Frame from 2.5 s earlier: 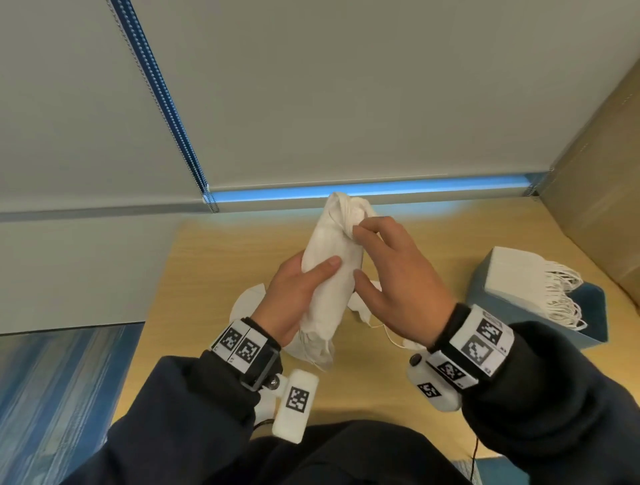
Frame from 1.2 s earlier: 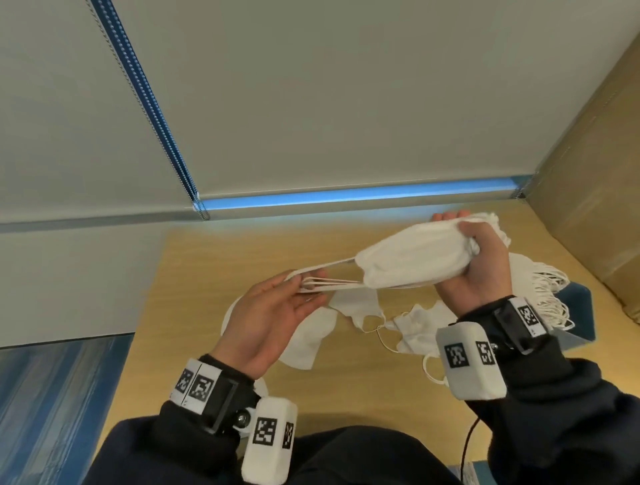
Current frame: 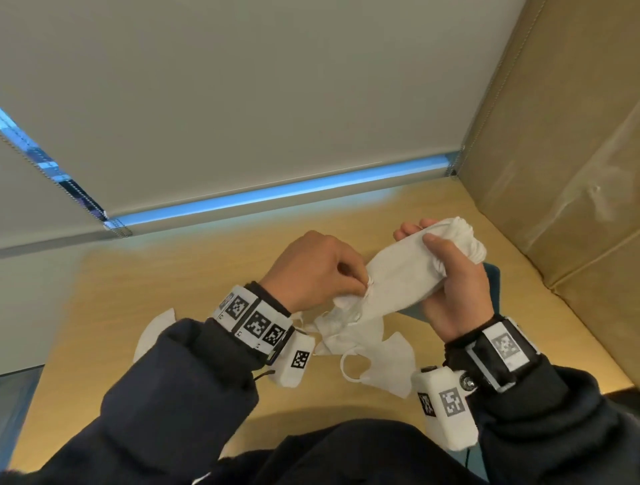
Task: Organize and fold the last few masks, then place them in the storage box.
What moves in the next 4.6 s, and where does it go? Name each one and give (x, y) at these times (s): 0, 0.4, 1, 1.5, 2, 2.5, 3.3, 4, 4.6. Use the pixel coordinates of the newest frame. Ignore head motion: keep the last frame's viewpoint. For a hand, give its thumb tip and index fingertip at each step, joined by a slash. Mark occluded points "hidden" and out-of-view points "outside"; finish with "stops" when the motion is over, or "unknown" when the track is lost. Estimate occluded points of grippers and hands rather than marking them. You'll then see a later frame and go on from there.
bundle of white pleated masks: (408, 270) (417, 280) (379, 211) (402, 200) (413, 233) (436, 243) (431, 274) (434, 283) hidden
blue storage box: (488, 288) (488, 288) (488, 288) (488, 288) (488, 288) (488, 288) (488, 288) (488, 288) (410, 252)
thick stack of white pleated masks: hidden hidden (437, 248) (429, 262) (439, 261) (487, 248) (487, 248) (487, 248) (421, 239)
left hand: (367, 289)/(369, 284) (395, 305)/(403, 290) (372, 245)/(368, 213) (400, 231)/(391, 202) (401, 255)/(401, 229) (398, 248)/(401, 248) (414, 279)/(425, 265) (417, 280)/(418, 281) (374, 226)/(390, 231)
right hand: (423, 240)/(422, 225) (424, 245)/(417, 234) (412, 301)/(423, 240) (413, 305)/(400, 261) (414, 306)/(397, 260) (442, 260)/(443, 240) (443, 282)/(434, 269) (452, 278)/(447, 279) (446, 246)/(445, 249)

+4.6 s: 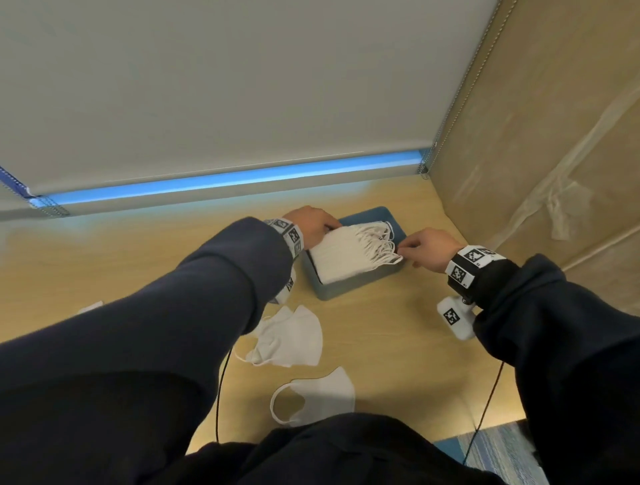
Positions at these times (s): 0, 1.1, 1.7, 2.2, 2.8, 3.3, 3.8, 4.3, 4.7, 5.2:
white folded mask: (326, 396) (241, 399) (177, 368) (167, 357) (211, 355) (227, 354) (233, 358) (255, 363) (262, 374) (257, 379)
white folded mask: (294, 338) (198, 353) (0, 332) (186, 344) (216, 350) (231, 350) (235, 354) (255, 361) (261, 373) (257, 379)
left hand: (327, 225)/(344, 231) (234, 353)/(239, 344) (109, 295)/(108, 289) (208, 314)/(210, 291) (231, 327)/(228, 312) (234, 330)/(230, 323) (233, 339)/(230, 329) (236, 381)/(236, 356) (220, 388)/(219, 367) (99, 354)/(95, 355)
right hand: (400, 252)/(400, 254) (312, 366)/(313, 341) (240, 319)/(252, 320) (240, 333)/(236, 309) (255, 329)/(256, 323) (267, 327)/(267, 326) (267, 340)/(267, 334) (279, 347)/(282, 341) (284, 364)/(290, 357) (255, 311)/(258, 311)

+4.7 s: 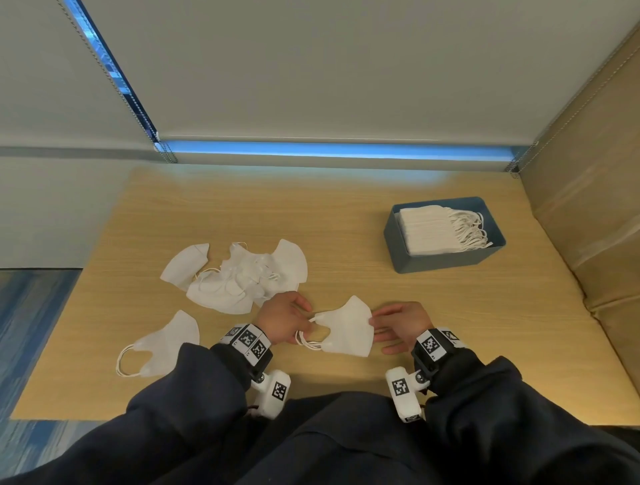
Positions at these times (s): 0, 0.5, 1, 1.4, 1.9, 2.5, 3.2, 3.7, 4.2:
white folded mask: (167, 342) (167, 342) (156, 343) (146, 292) (164, 271) (193, 280) (215, 276) (319, 302) (347, 324)
white folded mask: (289, 262) (289, 262) (287, 258) (307, 271) (258, 244) (237, 273) (241, 274) (325, 303) (348, 325)
left hand: (308, 333)/(307, 315) (217, 280)/(214, 281) (183, 330)/(179, 311) (187, 282)/(184, 266) (218, 254)/(221, 245) (234, 256)/(234, 236) (236, 257)/(230, 256) (280, 312)/(283, 297) (305, 327)/(301, 318)
right hand: (368, 324)/(371, 320) (347, 271)/(349, 272) (295, 266)/(299, 255) (322, 265)/(319, 261) (272, 243)/(268, 240) (251, 266)/(247, 257) (259, 265)/(259, 264) (349, 297)/(349, 294) (369, 320)/(373, 316)

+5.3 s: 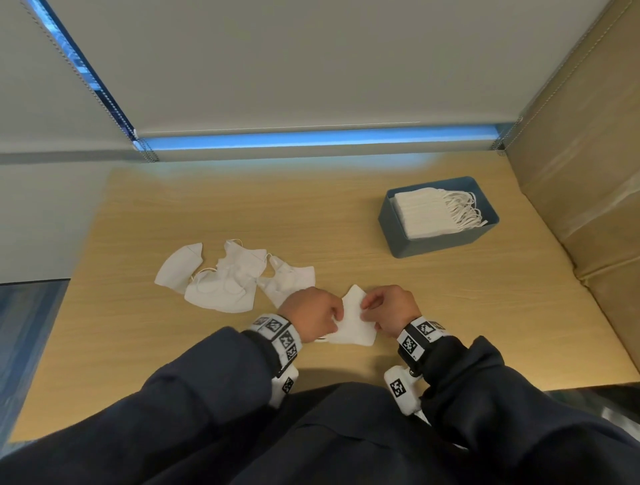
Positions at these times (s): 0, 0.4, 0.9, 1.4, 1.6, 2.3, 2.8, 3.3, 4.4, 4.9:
white folded mask: (215, 292) (215, 292) (205, 298) (120, 295) (130, 298) (210, 269) (216, 288) (222, 293) (353, 300) (353, 316)
white folded mask: (289, 280) (289, 280) (280, 287) (283, 262) (256, 263) (233, 260) (235, 281) (237, 288) (354, 301) (353, 317)
left hand: (337, 324)/(341, 318) (266, 283)/(265, 284) (201, 302)/(193, 302) (132, 280)/(119, 257) (157, 281)/(165, 267) (243, 282)/(245, 275) (231, 272)/(222, 269) (234, 269)/(228, 276) (324, 318)/(321, 300) (313, 316)/(307, 312)
right hand: (363, 319)/(362, 312) (327, 278)/(326, 280) (299, 279)/(296, 272) (278, 241)/(283, 240) (255, 238)/(261, 241) (253, 245)/(244, 257) (246, 279)/(249, 267) (264, 273)/(260, 274) (374, 293)/(373, 290) (369, 311)/(374, 307)

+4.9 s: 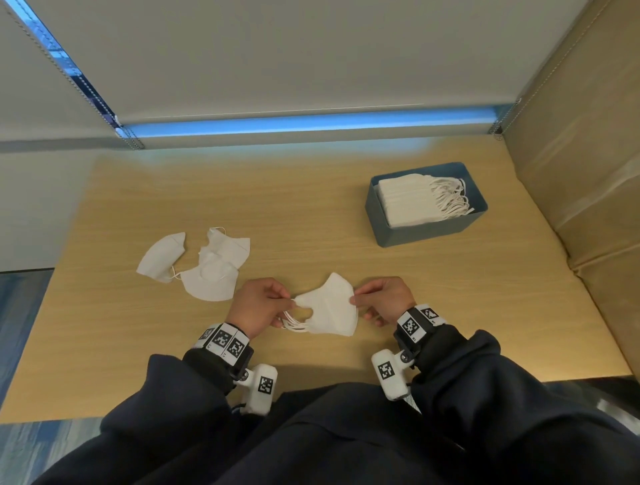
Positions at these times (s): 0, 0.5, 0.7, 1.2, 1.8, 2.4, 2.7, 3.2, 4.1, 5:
white folded mask: (210, 281) (210, 281) (210, 281) (210, 281) (210, 281) (211, 295) (164, 296) (142, 253) (177, 287) (198, 277)
white folded mask: (229, 249) (229, 249) (229, 249) (229, 249) (229, 249) (224, 261) (218, 261) (212, 258) (191, 280) (202, 267)
left hand: (292, 305)/(286, 301) (304, 304)/(292, 296) (335, 347)/(334, 299) (339, 338)/(338, 296) (277, 264)/(277, 266) (198, 314)/(193, 314) (137, 297)/(136, 291) (130, 246)/(134, 242) (168, 266)/(163, 267) (181, 296)/(188, 276)
right hand: (350, 301)/(355, 297) (351, 304)/(358, 299) (357, 293)/(359, 291) (354, 299)/(357, 289) (339, 272)/(339, 272) (228, 263)/(238, 252) (229, 257)/(234, 238) (211, 232)/(214, 232) (193, 273)/(196, 275) (203, 269)/(202, 267)

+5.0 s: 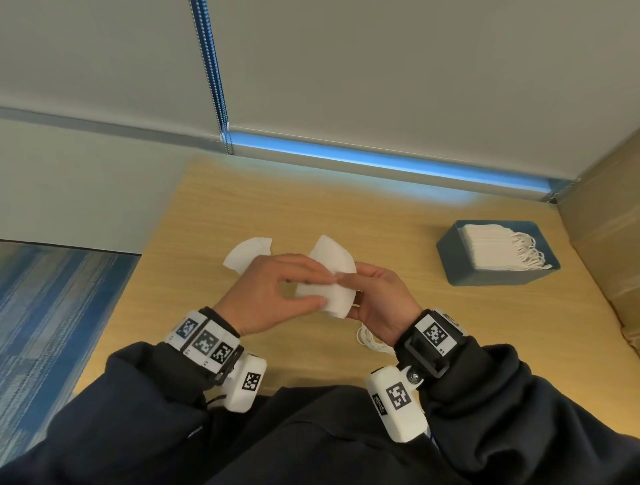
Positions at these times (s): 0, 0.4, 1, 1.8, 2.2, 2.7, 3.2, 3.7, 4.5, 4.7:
white folded mask: (328, 280) (325, 284) (316, 283) (350, 292) (403, 317) (409, 332) (419, 335) (407, 340) stops
white folded mask: (332, 272) (329, 279) (319, 281) (353, 291) (405, 318) (412, 332) (420, 335) (407, 340) stops
white folded mask: (247, 254) (247, 254) (247, 254) (247, 254) (247, 254) (247, 254) (247, 254) (247, 254) (302, 264) (320, 265)
left hand: (324, 295)/(332, 277) (323, 264)/(321, 256) (322, 263)/(312, 258) (349, 277)/(341, 275) (371, 315)/(365, 306) (376, 326)/(368, 319) (417, 333)/(415, 322) (351, 268)/(354, 269) (308, 266)/(300, 266) (317, 282)/(318, 270)
right hand: (335, 273)/(327, 271) (334, 283)/(330, 269) (337, 286)/(337, 275) (371, 286)/(368, 285) (426, 316)/(425, 311) (430, 331)/(434, 327) (429, 325)/(438, 322) (420, 333)/(417, 323) (307, 258)/(300, 266) (325, 265)/(319, 267)

